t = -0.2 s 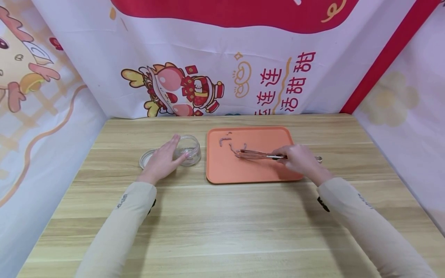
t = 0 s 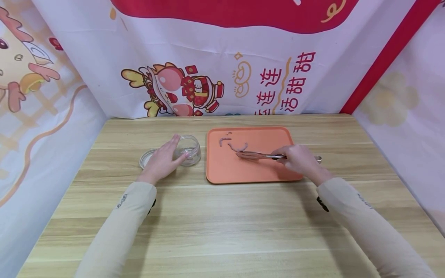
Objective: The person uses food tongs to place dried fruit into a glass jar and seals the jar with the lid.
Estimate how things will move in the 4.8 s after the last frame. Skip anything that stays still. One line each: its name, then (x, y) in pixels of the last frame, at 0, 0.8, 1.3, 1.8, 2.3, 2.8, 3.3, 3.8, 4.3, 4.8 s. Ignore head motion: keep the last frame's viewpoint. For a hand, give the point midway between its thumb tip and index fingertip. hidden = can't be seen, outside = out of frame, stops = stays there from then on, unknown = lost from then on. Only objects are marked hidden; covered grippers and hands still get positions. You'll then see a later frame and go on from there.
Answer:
metal food tongs: (275, 157) (278, 154) (278, 146) (266, 137) (248, 135) (229, 138) (224, 141) (221, 141) stops
right hand: (271, 159) (272, 155) (270, 146) (259, 138) (243, 135) (226, 140) (219, 143) (217, 144) (215, 143) (213, 143)

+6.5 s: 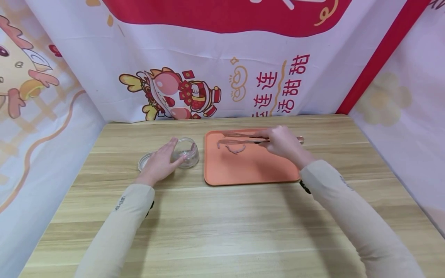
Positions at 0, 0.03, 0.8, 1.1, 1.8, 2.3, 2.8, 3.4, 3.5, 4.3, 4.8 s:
metal food tongs: (259, 139) (260, 139) (270, 146) (271, 148) (272, 148) (271, 148) (271, 147) (273, 145) (273, 145) (262, 137) (254, 135)
curved dried fruit strip: (241, 149) (241, 149) (241, 149) (241, 149) (241, 149) (240, 148) (240, 147) (240, 145) (240, 143) (229, 135) (219, 133)
right hand: (252, 140) (253, 141) (263, 147) (263, 149) (265, 150) (264, 150) (265, 149) (266, 146) (266, 145) (256, 138) (248, 135)

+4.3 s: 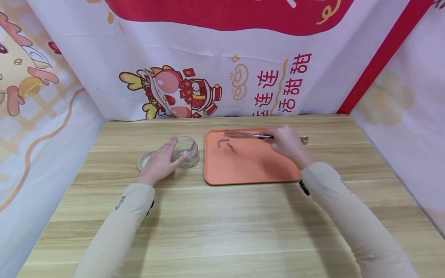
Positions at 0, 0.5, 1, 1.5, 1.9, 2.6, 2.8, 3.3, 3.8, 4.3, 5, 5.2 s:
metal food tongs: (263, 137) (254, 135) (245, 136) (233, 138) (227, 139) (220, 141) (219, 141) (216, 141) (215, 142) (217, 141) (239, 135) (244, 136)
curved dried fruit strip: (229, 134) (220, 132) (209, 135) (196, 139) (191, 141) (186, 144) (186, 144) (183, 144) hidden hidden hidden hidden
right hand: (257, 137) (249, 135) (239, 136) (227, 139) (222, 141) (215, 144) (215, 144) (211, 143) (211, 144) (211, 142) (230, 136) (236, 137)

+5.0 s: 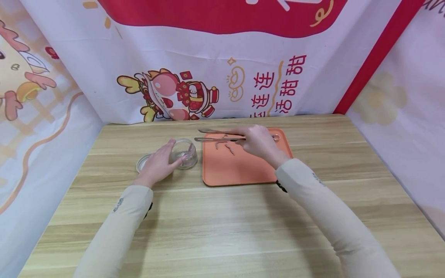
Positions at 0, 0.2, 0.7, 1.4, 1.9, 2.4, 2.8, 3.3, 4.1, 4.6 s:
metal food tongs: (236, 136) (241, 137) (250, 144) (255, 148) (259, 149) (259, 151) (259, 151) (259, 151) (258, 149) (258, 141)
dried fruit strip: (229, 149) (229, 149) (229, 149) (229, 149) (229, 149) (229, 149) (228, 150) (226, 149) (224, 149) (220, 137)
right hand: (228, 137) (233, 138) (242, 144) (248, 148) (252, 150) (252, 151) (252, 152) (252, 152) (251, 150) (251, 142)

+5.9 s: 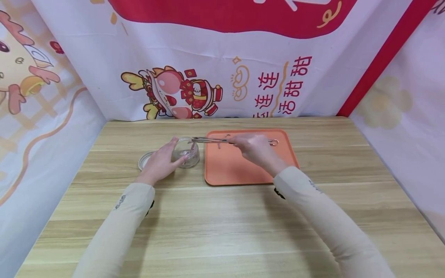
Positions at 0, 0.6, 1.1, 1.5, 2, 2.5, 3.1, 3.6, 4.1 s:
metal food tongs: (233, 141) (224, 145) (225, 143) (232, 139) (243, 136) (252, 141) (254, 143) stops
right hand: (227, 142) (217, 146) (218, 144) (225, 140) (237, 137) (242, 142) (245, 144) stops

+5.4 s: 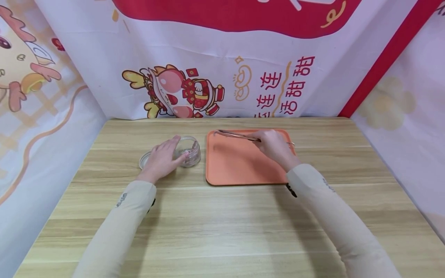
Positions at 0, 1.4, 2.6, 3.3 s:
metal food tongs: (254, 139) (226, 142) (249, 134) (252, 141)
hook-shaped dried fruit strip: (218, 133) (192, 146) hidden hidden
right hand: (245, 139) (220, 146) (239, 134) (242, 140)

